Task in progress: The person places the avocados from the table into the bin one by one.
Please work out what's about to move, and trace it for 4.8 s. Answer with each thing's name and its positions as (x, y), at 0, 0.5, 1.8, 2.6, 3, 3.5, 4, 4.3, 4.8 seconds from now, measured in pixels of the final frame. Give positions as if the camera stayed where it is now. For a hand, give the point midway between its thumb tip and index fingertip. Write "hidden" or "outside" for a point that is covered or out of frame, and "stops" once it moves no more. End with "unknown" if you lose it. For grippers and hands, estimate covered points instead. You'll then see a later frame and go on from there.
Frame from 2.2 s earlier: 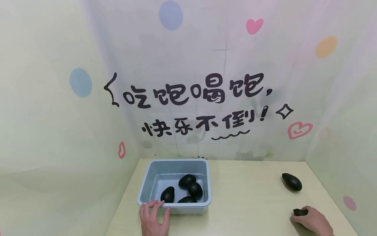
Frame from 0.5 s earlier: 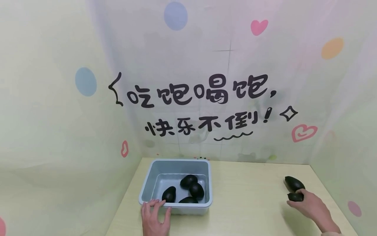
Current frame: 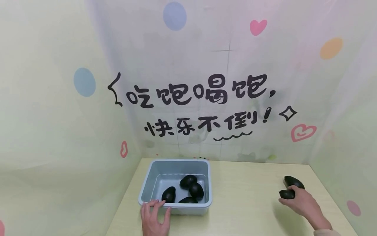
dark avocado: (289, 195) (277, 192) (251, 186) (239, 180) (234, 179) (229, 179) (223, 179) (217, 179) (208, 180)
right hand: (277, 194) (265, 191) (239, 185) (228, 180) (222, 180) (217, 180) (212, 180) (206, 180) (197, 181)

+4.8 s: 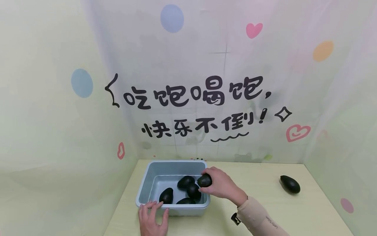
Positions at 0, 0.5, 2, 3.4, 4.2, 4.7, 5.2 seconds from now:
dark avocado: (206, 181) (197, 180) (175, 180) (179, 194) stops
right hand: (195, 183) (188, 182) (167, 181) (168, 178) (178, 176) (187, 173) (200, 170)

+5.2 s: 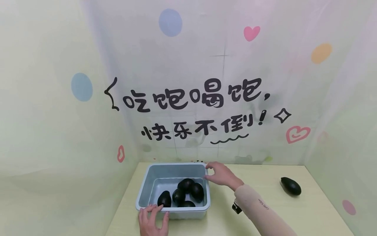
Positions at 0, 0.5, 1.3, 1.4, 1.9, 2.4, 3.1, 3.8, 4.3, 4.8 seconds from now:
right hand: (200, 173) (213, 176) (225, 179) (228, 179) (238, 180) (247, 181) (265, 177) (279, 179) (281, 179) (283, 184)

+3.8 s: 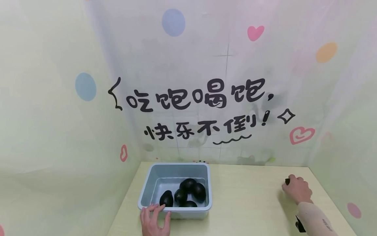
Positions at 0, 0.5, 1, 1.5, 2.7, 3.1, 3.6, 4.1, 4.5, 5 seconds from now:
dark avocado: (294, 186) (293, 186) (292, 186) (291, 186) (286, 180) (282, 178) (275, 173) (266, 172) (258, 171) (245, 170)
right hand: (282, 180) (284, 181) (287, 185) (286, 186) (279, 179) (275, 177) (268, 172) (259, 171) (250, 171) (237, 170)

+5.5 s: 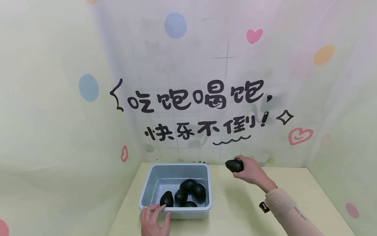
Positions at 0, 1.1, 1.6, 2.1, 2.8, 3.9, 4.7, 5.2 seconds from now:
dark avocado: (236, 166) (213, 169) (203, 170) (192, 174) (185, 175) (178, 178) (171, 186) (171, 186)
right hand: (228, 167) (207, 170) (196, 171) (185, 174) (179, 175) (171, 178) (173, 178) (176, 179)

